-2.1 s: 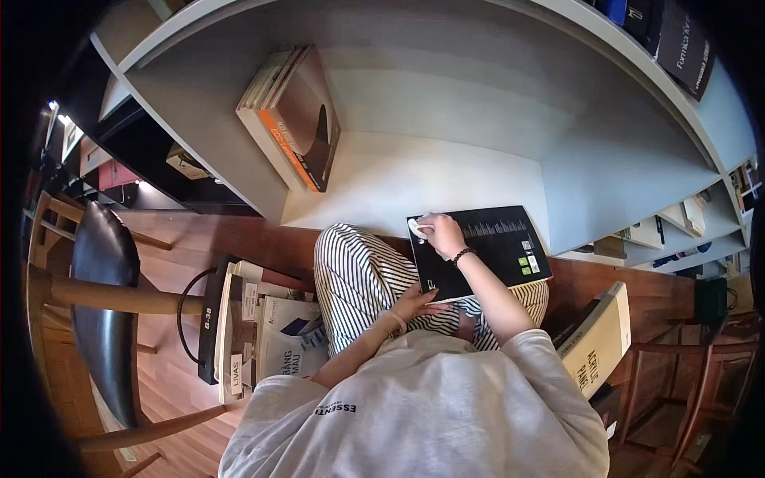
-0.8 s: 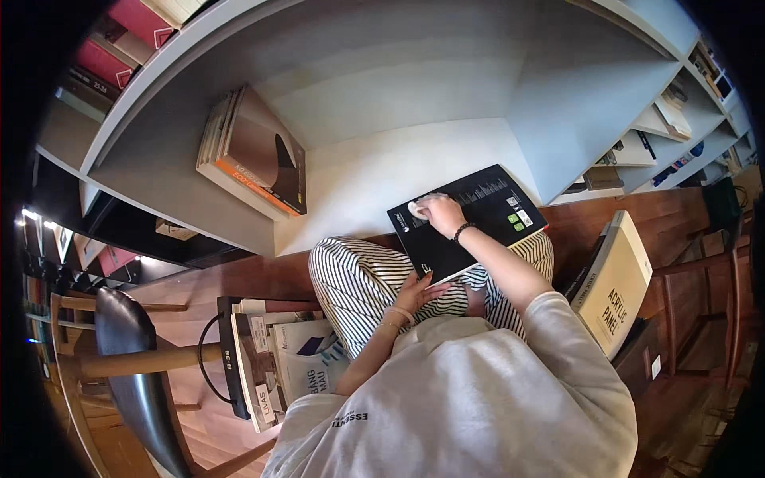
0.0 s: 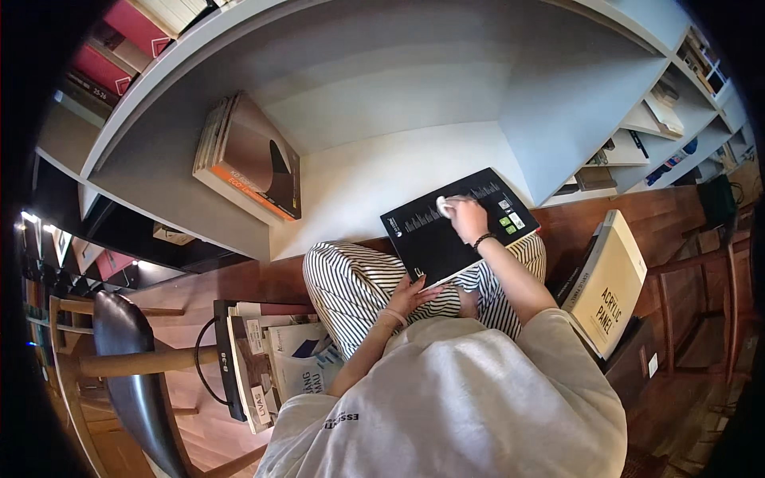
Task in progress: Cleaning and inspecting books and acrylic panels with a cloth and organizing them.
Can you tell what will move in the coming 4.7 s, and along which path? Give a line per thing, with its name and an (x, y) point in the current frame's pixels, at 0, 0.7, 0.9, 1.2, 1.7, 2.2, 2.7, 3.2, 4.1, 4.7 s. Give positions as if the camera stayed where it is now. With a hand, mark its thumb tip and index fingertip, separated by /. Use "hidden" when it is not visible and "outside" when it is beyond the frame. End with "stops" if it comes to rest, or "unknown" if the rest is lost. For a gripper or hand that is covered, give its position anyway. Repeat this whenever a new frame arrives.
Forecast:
white cleaning cloth: (445, 207) (419, 229) (484, 207) (497, 213) (502, 213) (454, 256) (508, 221) (494, 200) (486, 180) (464, 179)
right hand: (450, 207)/(447, 204) (425, 234)/(420, 229) (488, 210)/(485, 205) (502, 220)/(501, 215) (506, 220)/(507, 216) (468, 256)/(463, 252) (514, 231)/(512, 224) (501, 207)/(499, 206) (493, 184)/(491, 186) (470, 186)/(467, 183)

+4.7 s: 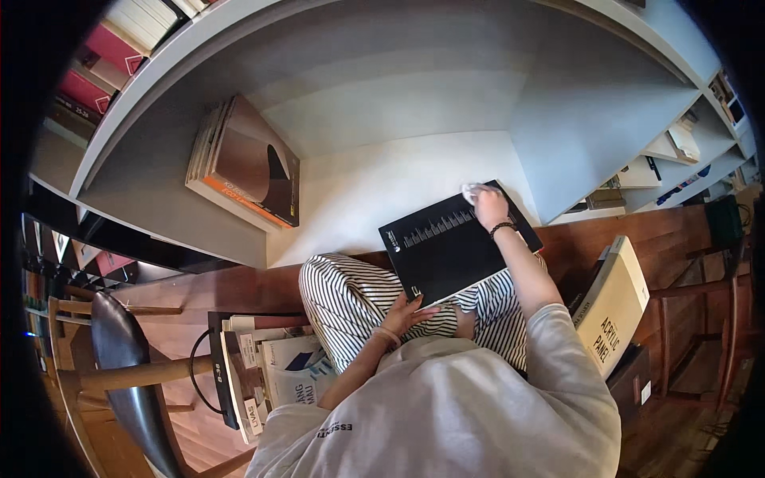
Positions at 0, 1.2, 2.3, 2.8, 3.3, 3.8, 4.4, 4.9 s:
black catalogue book: (458, 243) (459, 244) (461, 243) (460, 243) (460, 244) (456, 241) (299, 179) (275, 166)
white cleaning cloth: (471, 191) (487, 183) (448, 251) (470, 237) (487, 225) (443, 263) (482, 272) (481, 271)
left hand: (420, 298)/(423, 288) (422, 298)/(426, 289) (420, 296)/(425, 286) (419, 295)/(424, 285) (423, 296)/(426, 285) (419, 285)/(423, 277) (267, 177)/(270, 176) (251, 172)/(236, 180)
right hand: (477, 199)/(474, 195) (492, 195)/(484, 186) (459, 261)/(447, 251) (479, 252)/(471, 237) (494, 241)/(486, 223) (457, 274)/(445, 260) (489, 266)/(483, 247) unknown

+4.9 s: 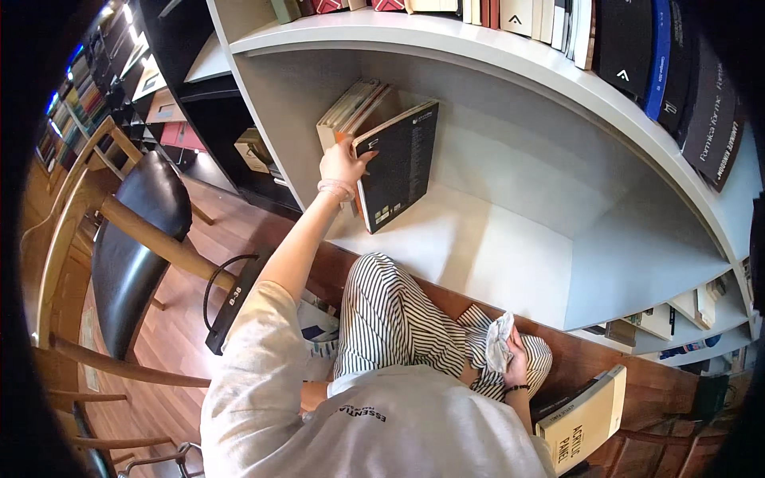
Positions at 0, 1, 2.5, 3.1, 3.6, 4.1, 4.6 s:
black catalogue book: (398, 165) (383, 156) stops
white cleaning cloth: (499, 343) (499, 342) (502, 344) (501, 345) (525, 355) (525, 343) (524, 388)
white and blue Bang Mau swatch booklet: (318, 329) (318, 329) (308, 351) (327, 310) (462, 322) (485, 319) (465, 283)
left hand: (373, 156)/(355, 153) (359, 160)/(371, 134) (314, 374)/(305, 364) (290, 341)/(285, 328) (402, 338)/(412, 314) (422, 339)/(433, 317) (426, 254)/(441, 248)

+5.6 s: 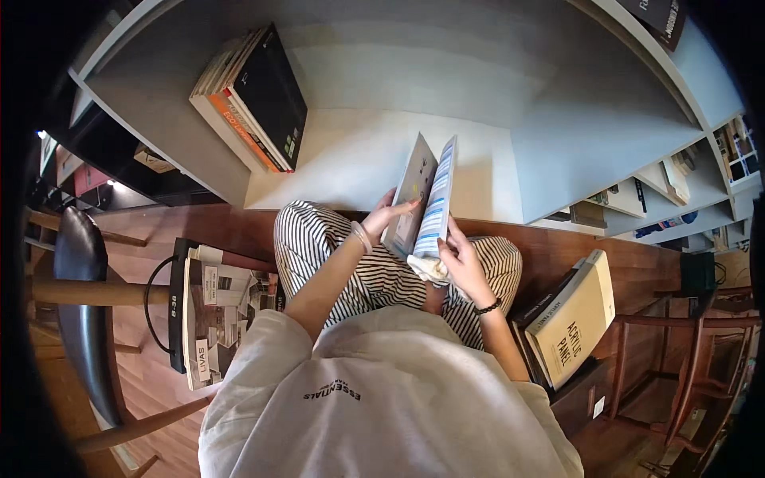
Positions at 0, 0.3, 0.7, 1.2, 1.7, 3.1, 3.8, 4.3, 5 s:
white cleaning cloth: (428, 268) (475, 284) (501, 283) (470, 265) (467, 256) (434, 245) (426, 234) (482, 269) (473, 287)
white and blue Bang Mau swatch booklet: (424, 206) (434, 218) (438, 221) (435, 220) (433, 216) (427, 212) (426, 211) (429, 212) (437, 215)
left hand: (410, 194)/(410, 183) (381, 206)/(378, 192) (376, 231)/(368, 203) (400, 254)/(405, 234) (338, 187)/(346, 189) (301, 183)/(310, 186) (303, 183)/(313, 184) (334, 191)/(341, 193) (372, 204)/(346, 206)
right hand: (438, 244)/(446, 214) (486, 262)/(493, 235) (509, 266)/(518, 251) (433, 279)/(448, 258) (441, 267)/(459, 255) (436, 235)/(439, 222) (423, 246)/(420, 235) (488, 258)/(479, 248) (478, 279)/(467, 269)

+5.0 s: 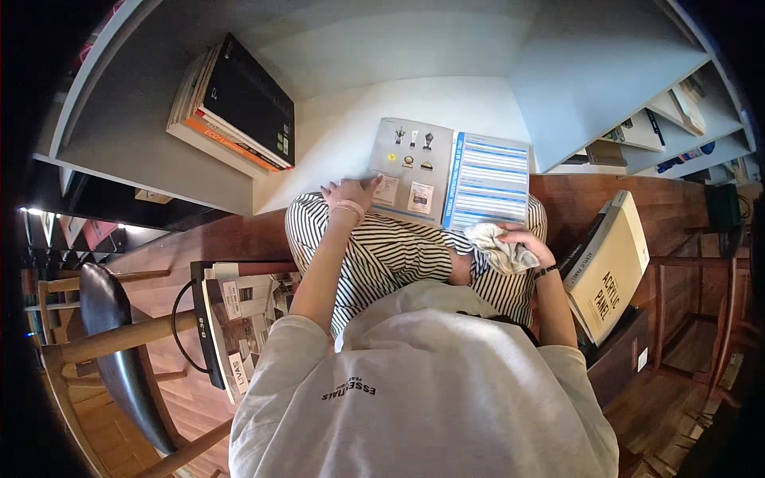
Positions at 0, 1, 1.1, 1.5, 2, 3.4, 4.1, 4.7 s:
white cleaning cloth: (500, 249) (505, 290) (501, 291) (498, 290) (507, 280) (518, 276) (471, 223) (464, 226)
white and blue Bang Mau swatch booklet: (449, 179) (494, 184) (490, 183) (488, 179) (313, 89) (276, 99) (166, 194) (166, 194)
Livas high gloss acrylic catalogue: (252, 320) (252, 320) (252, 320) (252, 320) (252, 320) (252, 320) (252, 320) (282, 324)
left hand: (380, 181)/(355, 188) (482, 181)/(469, 184) (453, 177)/(443, 182) (470, 181)/(474, 184) (325, 113)/(320, 120) (320, 117)/(298, 115) (262, 340)/(232, 336) (274, 369)/(255, 372)
right hand: (503, 239)/(491, 230) (512, 287)/(496, 276) (504, 287)/(488, 277) (501, 279)/(485, 273) (509, 267)/(492, 265) (524, 260)/(518, 265) (474, 203)/(459, 203) (471, 211)/(455, 209)

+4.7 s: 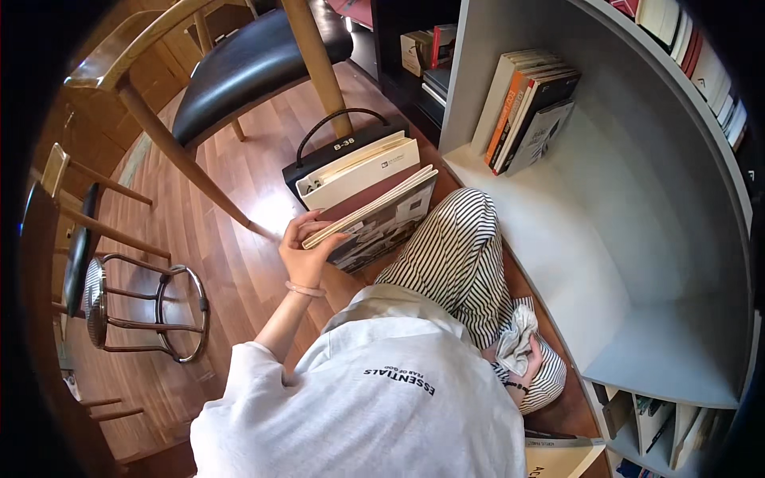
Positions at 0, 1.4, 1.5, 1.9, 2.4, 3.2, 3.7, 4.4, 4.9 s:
white cleaning cloth: (516, 339) (433, 336) (432, 314) (429, 264) (419, 254) (407, 269) (409, 244) (436, 323) (445, 384)
Livas high gloss acrylic catalogue: (380, 225) (448, 257) (442, 251) (449, 250) (447, 250) (439, 237) (455, 241) (460, 256) (460, 255)
left hand: (342, 235)/(327, 215) (460, 196)/(461, 180) (413, 225)/(426, 191) (375, 280)/(402, 249) (380, 278)/(407, 231) (382, 264)/(407, 205) (420, 232)/(428, 232) (463, 202)/(467, 198) (434, 205)/(444, 220)
right hand: (532, 338)/(526, 325) (421, 334)/(450, 341) (415, 315)/(444, 316) (410, 277)/(430, 271) (409, 275)/(427, 255) (408, 281)/(420, 264) (402, 270)/(429, 265) (436, 349)/(456, 320) (421, 417)/(465, 384)

